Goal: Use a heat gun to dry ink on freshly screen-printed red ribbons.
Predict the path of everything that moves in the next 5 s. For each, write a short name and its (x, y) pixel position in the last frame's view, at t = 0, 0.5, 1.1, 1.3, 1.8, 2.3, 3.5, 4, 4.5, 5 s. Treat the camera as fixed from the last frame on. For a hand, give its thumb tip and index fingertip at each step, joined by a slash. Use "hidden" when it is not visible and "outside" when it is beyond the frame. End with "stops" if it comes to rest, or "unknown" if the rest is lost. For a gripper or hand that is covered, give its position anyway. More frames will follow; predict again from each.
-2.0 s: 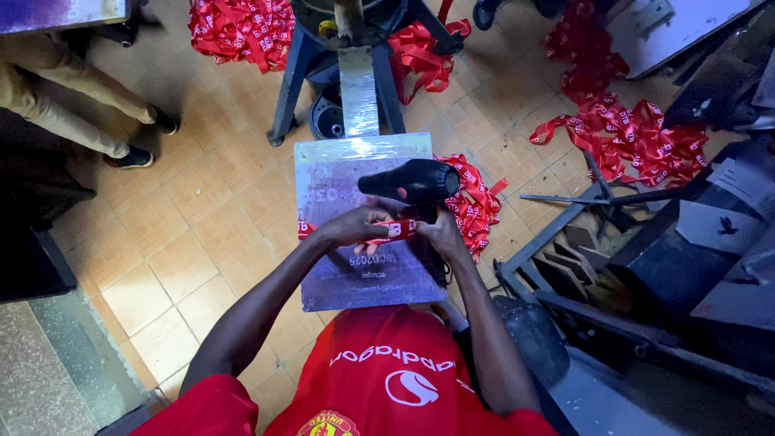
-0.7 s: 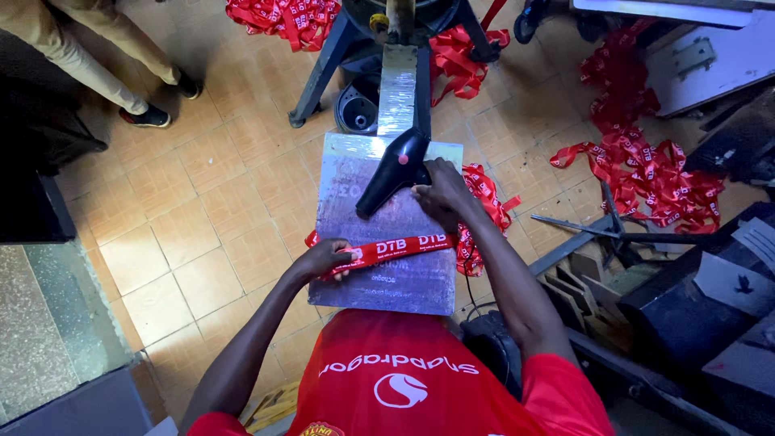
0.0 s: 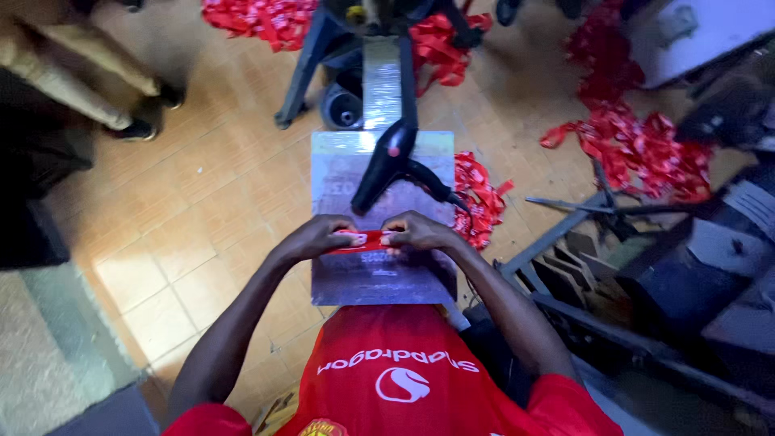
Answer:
black hair dryer: (391, 160) (391, 160) (391, 160) (391, 160) (391, 160) (391, 160) (391, 160) (384, 158) (448, 198) (410, 264)
red ribbon with white DTB print: (369, 240) (380, 233) (393, 247) (392, 245) (343, 263) (347, 258) (383, 239) (377, 237) (380, 240) (344, 242)
left hand: (359, 243)/(358, 238) (332, 233)/(333, 229) (316, 237)/(320, 228) (305, 225)/(308, 216) (182, 223)/(190, 225) (197, 234)/(197, 240) (315, 216)/(317, 214) (313, 223)/(308, 222) (309, 226)/(317, 237) (308, 241)/(307, 245)
right hand: (382, 243)/(386, 246) (445, 256)/(450, 249) (495, 284)/(496, 268) (505, 294)/(504, 282) (527, 318)/(531, 315) (502, 280)/(500, 278) (439, 190)/(454, 168) (413, 192)/(429, 178) (439, 252)/(451, 245) (411, 296)/(418, 277)

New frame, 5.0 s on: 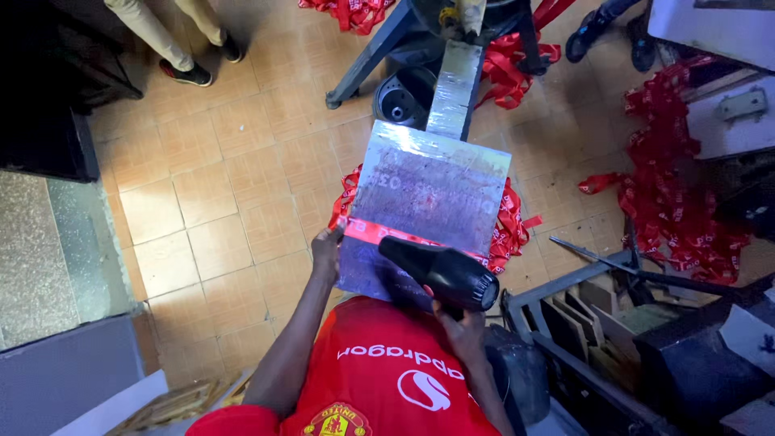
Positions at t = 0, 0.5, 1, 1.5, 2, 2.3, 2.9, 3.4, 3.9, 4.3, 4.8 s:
black hair dryer: (448, 275) (411, 256) (418, 248) (400, 251) (391, 247) (414, 256) (445, 265) (495, 287) (532, 298) (473, 274) (434, 264)
red ribbon with white DTB print: (378, 234) (374, 236) (378, 238) (446, 253) (439, 248) (450, 249) (407, 235) (409, 237) (424, 241) (426, 242) (403, 234)
left hand: (344, 223)/(341, 227) (350, 228)/(344, 237) (355, 231)/(349, 240) (356, 229)/(351, 238) (358, 219)/(352, 229) (359, 221)/(353, 228) (398, 244)/(388, 220) (441, 285)/(444, 248) (463, 292)/(472, 259) (425, 262)/(422, 229) (403, 248)/(396, 220)
right hand: (437, 306)/(447, 289) (410, 282)/(422, 281) (418, 286)/(423, 268) (413, 292)/(416, 256) (401, 281)/(408, 263) (417, 289)/(425, 269) (438, 296)/(449, 291) (472, 309)/(486, 311) (503, 313)/(511, 321) (454, 296)/(468, 297) (431, 290)/(444, 282)

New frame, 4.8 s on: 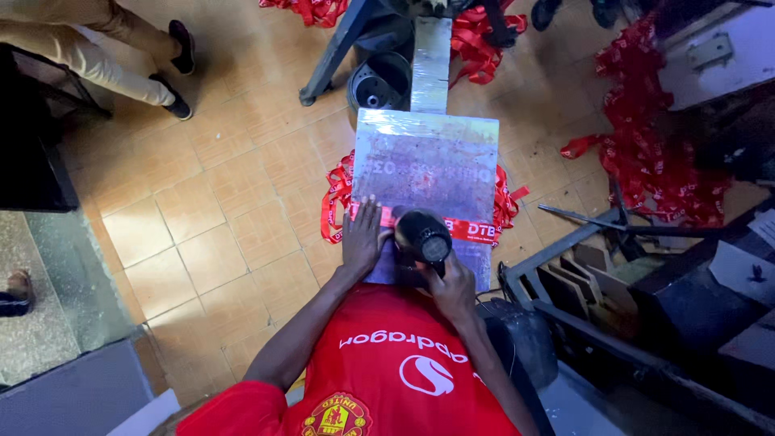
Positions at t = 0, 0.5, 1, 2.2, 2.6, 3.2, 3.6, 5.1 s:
black hair dryer: (421, 237) (483, 250) (520, 256) (451, 236) (511, 254) (475, 243) (417, 223) (461, 234)
red ribbon with white DTB print: (390, 217) (421, 223) (415, 221) (401, 219) (397, 219) (420, 223) (375, 214) (373, 217)
left hand: (392, 231)/(382, 204) (417, 237)/(413, 214) (460, 257)/(464, 227) (389, 235)/(377, 210) (437, 250)/(438, 225) (425, 232)/(421, 206) (374, 205)/(349, 181) (287, 204)/(282, 209)
right hand: (423, 265)/(435, 257) (471, 271)/(485, 276) (501, 274)/(516, 277) (445, 264)/(458, 262) (496, 283)/(507, 279) (468, 273)/(480, 268) (418, 253)/(430, 242) (457, 260)/(469, 255)

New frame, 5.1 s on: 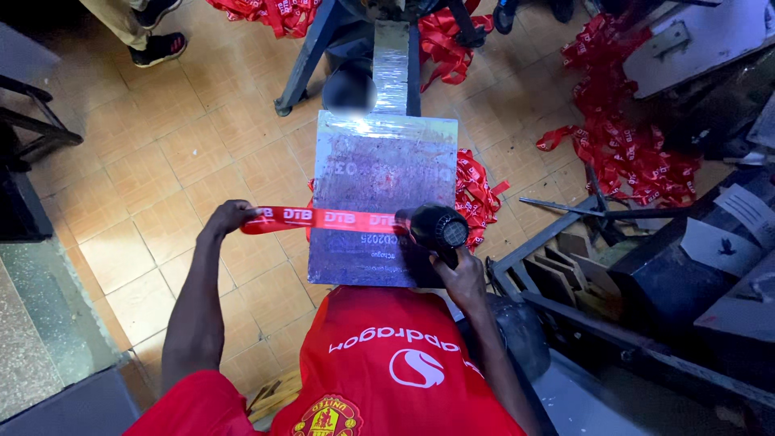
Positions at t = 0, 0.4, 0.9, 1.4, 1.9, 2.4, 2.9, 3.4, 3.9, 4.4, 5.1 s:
black hair dryer: (436, 229) (441, 231) (437, 231) (410, 228) (418, 226) (461, 235) (494, 244) (405, 227) (362, 222) (437, 231) (470, 237)
red ribbon with white DTB print: (351, 220) (354, 222) (364, 222) (352, 216) (364, 217) (389, 217) (392, 219) (367, 218) (402, 221) (389, 220) (371, 218)
left hand: (263, 214)/(258, 219) (253, 215)/(242, 210) (320, 208)/(317, 201) (285, 205)/(282, 204) (341, 221)/(332, 196) (372, 241)/(360, 207) (371, 239)/(359, 207) (369, 237)/(356, 209) (339, 235)/(332, 208) (390, 241)/(382, 213) (418, 254)/(418, 225)
right hand: (434, 255)/(445, 248) (438, 256)/(448, 250) (431, 259)/(441, 252) (409, 253)/(421, 246) (417, 249)/(430, 243) (455, 260)/(467, 259) (484, 270)/(496, 270) (409, 257)/(420, 243) (373, 251)/(387, 239) (437, 262)/(449, 255) (461, 261)/(475, 261)

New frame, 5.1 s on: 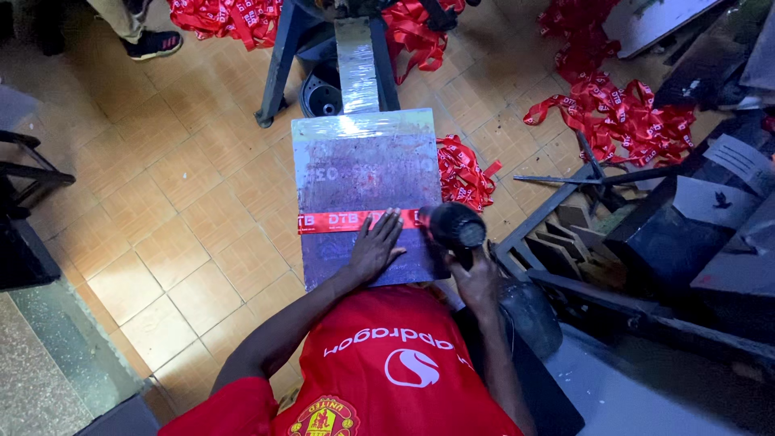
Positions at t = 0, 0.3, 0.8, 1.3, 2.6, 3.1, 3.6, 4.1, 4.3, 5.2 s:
black hair dryer: (455, 226) (399, 225) (378, 226) (433, 224) (369, 234) (433, 230) (472, 233) (396, 230) (372, 226) (368, 239)
red ribbon with white DTB print: (356, 220) (326, 222) (344, 221) (381, 219) (340, 221) (367, 222) (358, 222) (354, 222) (332, 221) (326, 222)
left hand: (407, 250)/(404, 221) (380, 243)/(370, 216) (333, 235)/(313, 214) (386, 240)/(372, 210) (338, 235)/(330, 206) (374, 236)/(361, 210) (424, 253)/(423, 224) (357, 233)/(350, 208) (334, 234)/(324, 209) (327, 229)/(309, 209)
right hand: (448, 252)/(463, 250) (406, 254)/(417, 242) (385, 253)/(396, 241) (432, 251)/(444, 245) (376, 259)/(385, 248) (432, 258)/(443, 255) (466, 258)/(479, 252) (398, 258)/(410, 250) (373, 254)/(384, 243) (373, 268)/(377, 250)

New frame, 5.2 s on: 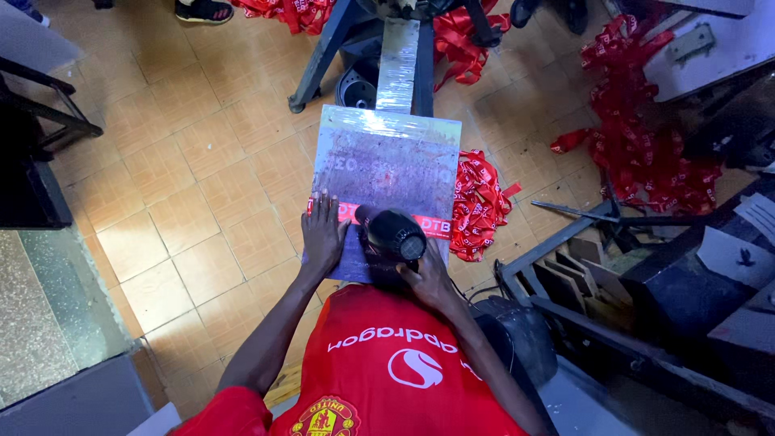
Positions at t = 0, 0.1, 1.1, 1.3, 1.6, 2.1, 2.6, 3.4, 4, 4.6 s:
black hair dryer: (395, 235) (398, 234) (366, 272) (376, 275) (381, 277) (405, 276) stops
red ribbon with white DTB print: (351, 212) (362, 213) (387, 219) (388, 220) (384, 217) (374, 206) (392, 201) (405, 174) (422, 166) (418, 158)
left hand: (351, 220)/(337, 197) (352, 220)/(338, 199) (341, 203)/(323, 180) (335, 206)/(321, 191) (317, 204)/(311, 202) (336, 192)/(335, 193) (345, 179)/(343, 181) (350, 164)/(349, 163) (371, 156)/(369, 157) (364, 151)/(362, 155)
right hand: (396, 264)/(402, 248) (399, 262)/(406, 249) (390, 271)/(381, 250) (394, 269)/(389, 252) (405, 267)/(394, 255) (390, 223)/(394, 206) (442, 222)/(446, 216) (466, 194)/(465, 185) (489, 183)/(490, 181) (483, 177)/(484, 182)

